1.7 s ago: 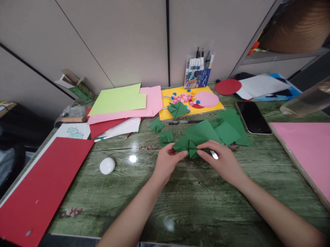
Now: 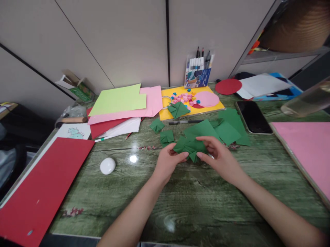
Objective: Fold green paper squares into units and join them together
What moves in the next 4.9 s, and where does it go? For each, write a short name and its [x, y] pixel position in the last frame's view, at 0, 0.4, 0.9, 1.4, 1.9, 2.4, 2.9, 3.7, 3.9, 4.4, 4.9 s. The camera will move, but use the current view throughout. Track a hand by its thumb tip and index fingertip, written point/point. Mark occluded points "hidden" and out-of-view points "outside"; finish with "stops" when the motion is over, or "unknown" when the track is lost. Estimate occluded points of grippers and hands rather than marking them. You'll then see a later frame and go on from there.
larger folded green paper unit: [196, 148] [195, 147] [196, 146] [199, 143] [202, 141] [199, 141] [199, 144] [198, 146] [196, 146] stops
left hand: [189, 153]/[187, 149] [189, 153]/[186, 148] [190, 154]/[187, 149] [189, 153]/[185, 148] [187, 151]/[183, 145] [187, 150]/[182, 145] [186, 149]/[182, 145] [191, 155]/[186, 149] [191, 155]/[186, 150] [189, 152]/[184, 148] [190, 156]/[187, 153]
right hand: [198, 153]/[196, 141] [197, 155]/[195, 137] [200, 151]/[197, 138] [204, 145]/[204, 140] [203, 147]/[205, 145] [205, 145]/[203, 131] [205, 146]/[200, 145] [205, 145]/[200, 143] [202, 147]/[200, 145] [200, 150]/[199, 147] [198, 152]/[196, 150]

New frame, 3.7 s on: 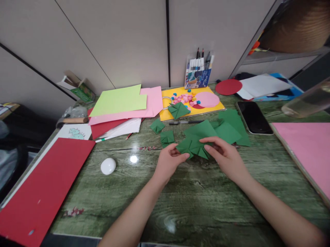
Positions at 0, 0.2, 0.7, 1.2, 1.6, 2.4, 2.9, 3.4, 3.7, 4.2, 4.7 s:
right hand: [206, 146]/[200, 143] [203, 147]/[200, 146] [200, 150]/[199, 148] [198, 153]/[197, 150] [198, 152]/[196, 149] [198, 154]/[195, 150] [202, 150]/[199, 148] [202, 149]/[199, 146] [202, 149]/[200, 145] [202, 148]/[198, 142] [204, 147]/[201, 140]

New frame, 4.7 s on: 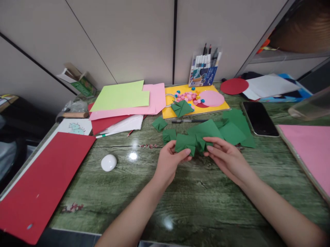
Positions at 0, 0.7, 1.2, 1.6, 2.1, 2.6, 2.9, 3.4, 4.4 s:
right hand: [208, 147]/[205, 139] [210, 146]/[207, 139] [208, 148]/[205, 140] [208, 148]/[205, 140] [207, 147]/[204, 141] [208, 147]/[205, 141] [205, 149]/[203, 143] [202, 152]/[200, 147] [202, 153]/[203, 146]

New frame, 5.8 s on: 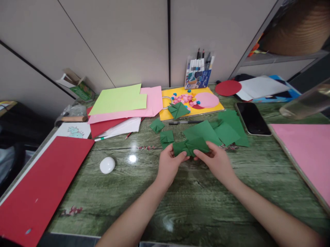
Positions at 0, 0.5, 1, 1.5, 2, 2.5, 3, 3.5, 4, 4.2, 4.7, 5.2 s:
larger folded green paper unit: [197, 145] [200, 145] [201, 148] [206, 152] [206, 148] [204, 147] [203, 148] [202, 148] [200, 146] [199, 145] [200, 145] [197, 145]
right hand: [193, 151]/[201, 153] [196, 149]/[199, 149] [200, 151]/[197, 149] [204, 153]/[200, 150] [204, 151]/[201, 146] [203, 150]/[201, 145] [203, 151]/[201, 146] [202, 150]/[198, 146] [202, 149]/[198, 147] [201, 150]/[200, 153] stops

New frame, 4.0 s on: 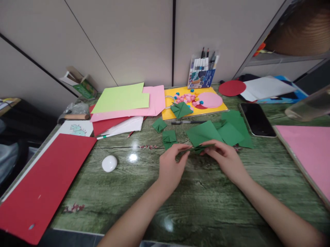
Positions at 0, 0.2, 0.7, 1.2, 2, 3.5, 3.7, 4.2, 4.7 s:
smaller folded green paper unit: [185, 151] [184, 149] [184, 145] [186, 148] [183, 146] [183, 146] [183, 146] [184, 145] [182, 143]
right hand: [205, 149]/[201, 148] [205, 150]/[204, 154] [204, 151]/[204, 154] [203, 151]/[203, 154] [200, 152]/[205, 153] [201, 152]/[206, 153] [201, 153]/[206, 154] [206, 146]/[208, 150] [203, 149]/[213, 156]

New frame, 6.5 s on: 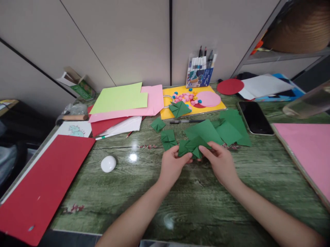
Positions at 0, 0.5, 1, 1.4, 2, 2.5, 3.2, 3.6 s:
left hand: [194, 154]/[191, 151] [192, 153]/[189, 151] [191, 152]/[188, 149] [191, 152]/[187, 149] [192, 154]/[187, 150] [190, 152]/[185, 148] [188, 152]/[186, 149] [191, 153]/[188, 147]
right hand: [199, 148]/[203, 154] [197, 150]/[208, 154] [196, 150]/[206, 156] [195, 150]/[202, 153] [192, 153]/[199, 155] [191, 156]/[199, 157] [193, 153]/[196, 153] [193, 153]/[196, 152]

